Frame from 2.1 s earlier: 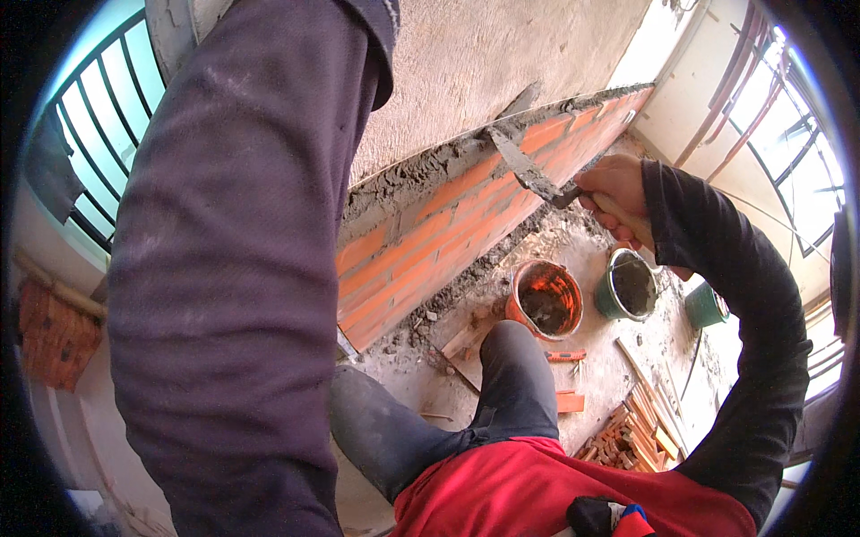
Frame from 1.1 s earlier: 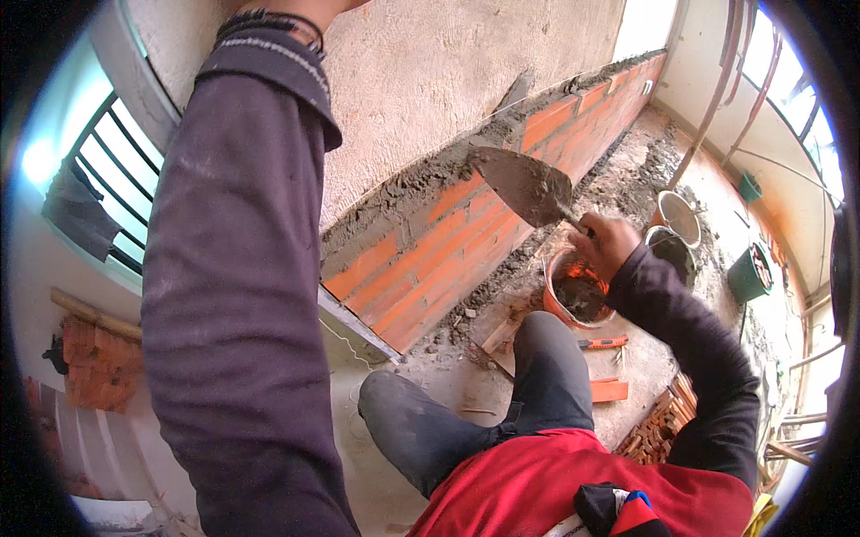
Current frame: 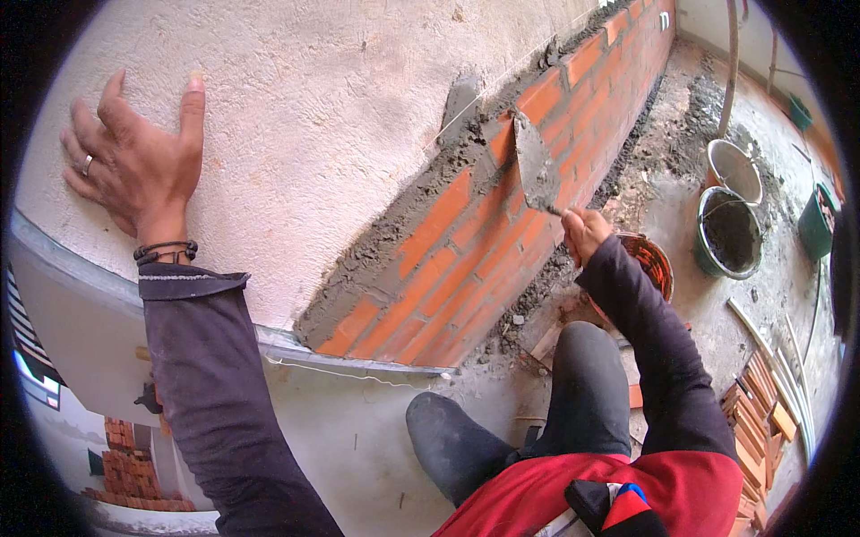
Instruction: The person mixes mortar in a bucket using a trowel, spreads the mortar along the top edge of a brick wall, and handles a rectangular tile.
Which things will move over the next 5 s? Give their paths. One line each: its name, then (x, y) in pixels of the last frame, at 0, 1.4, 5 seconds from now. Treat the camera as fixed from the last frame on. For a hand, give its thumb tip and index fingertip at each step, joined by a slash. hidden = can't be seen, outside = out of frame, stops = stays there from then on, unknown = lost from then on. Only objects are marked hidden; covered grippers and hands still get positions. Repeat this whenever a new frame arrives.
steel trowel with wooden handle: (540, 177) (547, 124) (524, 223)
left hand: (202, 78)/(124, 57) (165, 100)/(106, 84) (169, 105)/(107, 110)
right hand: (565, 211)/(565, 233) (584, 97)/(604, 101) (549, 253)/(555, 271)

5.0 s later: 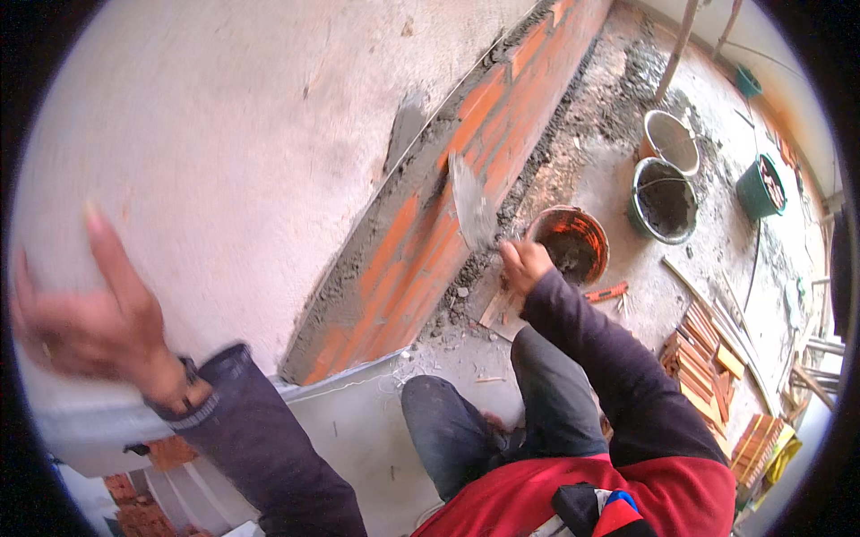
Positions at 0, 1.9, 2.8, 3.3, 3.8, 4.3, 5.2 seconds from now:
steel trowel with wooden handle: (474, 215) (591, 285) (563, 235) (479, 185) (473, 210) (528, 150) (522, 186)
left hand: (96, 209)/(31, 247) (551, 322)/(539, 319) (603, 423)/(555, 413) unknown
right hand: (502, 245)/(507, 257) (619, 266)/(616, 267) (590, 285)/(587, 275) (484, 233)/(497, 217) (494, 274)/(503, 241) (606, 181)/(604, 165) (561, 218)/(558, 205)

